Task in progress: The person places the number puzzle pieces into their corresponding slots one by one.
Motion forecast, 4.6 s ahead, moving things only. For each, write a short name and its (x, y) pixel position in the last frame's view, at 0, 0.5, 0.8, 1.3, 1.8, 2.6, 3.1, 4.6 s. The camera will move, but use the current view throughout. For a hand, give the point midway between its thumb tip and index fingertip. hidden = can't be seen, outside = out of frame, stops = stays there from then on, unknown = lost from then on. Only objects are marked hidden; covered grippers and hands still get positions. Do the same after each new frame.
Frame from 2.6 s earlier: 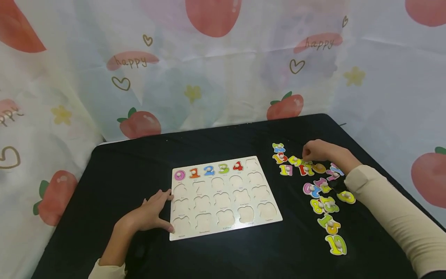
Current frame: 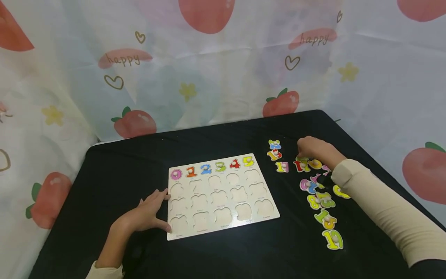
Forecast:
green number 6 puzzle piece: (302, 159) (298, 157) (288, 150) (247, 163) (223, 177) (207, 180) (195, 186) (175, 188)
right hand: (306, 159) (307, 156) (293, 148) (255, 165) (231, 176) (216, 178) (204, 184) (182, 187)

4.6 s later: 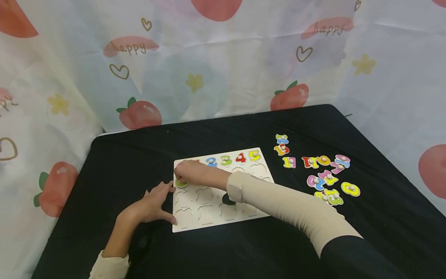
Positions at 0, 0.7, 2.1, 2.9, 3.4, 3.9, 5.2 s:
right hand: (188, 181) (189, 181) (187, 180) (192, 176) (225, 165) (261, 152) (337, 159)

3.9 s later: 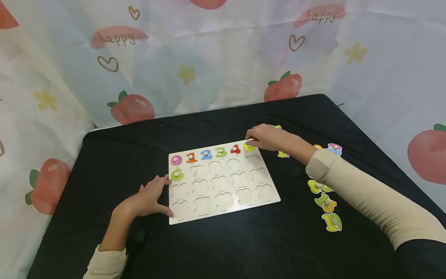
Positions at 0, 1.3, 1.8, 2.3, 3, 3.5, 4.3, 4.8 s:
pink number 7 puzzle piece: (329, 156) (329, 156) (329, 154) (315, 151) (257, 155) (233, 161) (214, 167) (203, 169)
right hand: (255, 144) (329, 149) (337, 156) (323, 149) (267, 154) (242, 161) (223, 166) (214, 168)

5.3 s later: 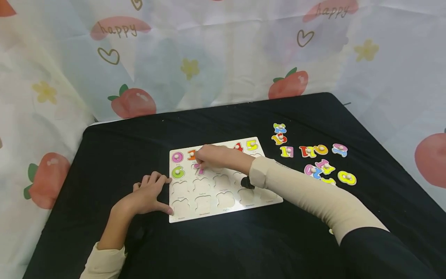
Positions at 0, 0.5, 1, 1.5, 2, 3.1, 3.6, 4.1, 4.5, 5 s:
yellow number 8 puzzle piece: (347, 178) (347, 178) (347, 178) (347, 178) (347, 178) (347, 178) (341, 172) (335, 166) (300, 165) (271, 169)
right hand: (210, 167) (208, 167) (208, 167) (219, 164) (261, 163) unknown

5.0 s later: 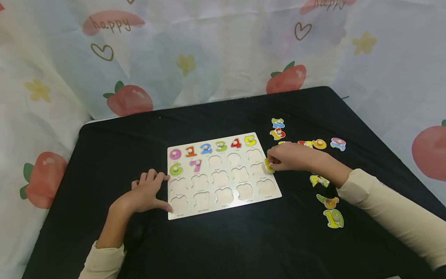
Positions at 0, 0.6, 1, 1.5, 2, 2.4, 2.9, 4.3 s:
yellow number 8 puzzle piece: (270, 165) (247, 165) (236, 164) (223, 163) (214, 162) stops
right hand: (280, 165) (256, 166) (245, 164) (233, 162) (223, 162) (223, 162) (223, 162) (283, 143)

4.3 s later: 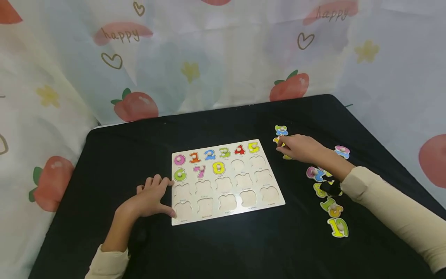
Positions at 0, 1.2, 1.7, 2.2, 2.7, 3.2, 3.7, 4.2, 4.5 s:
orange number 9 puzzle piece: (322, 152) (322, 152) (322, 152) (322, 152) (324, 154) (322, 149) (317, 146) (284, 147) (267, 156)
right hand: (286, 150) (321, 147) (325, 153) (339, 146) (331, 153) (329, 149) (325, 146) (293, 147) (274, 156)

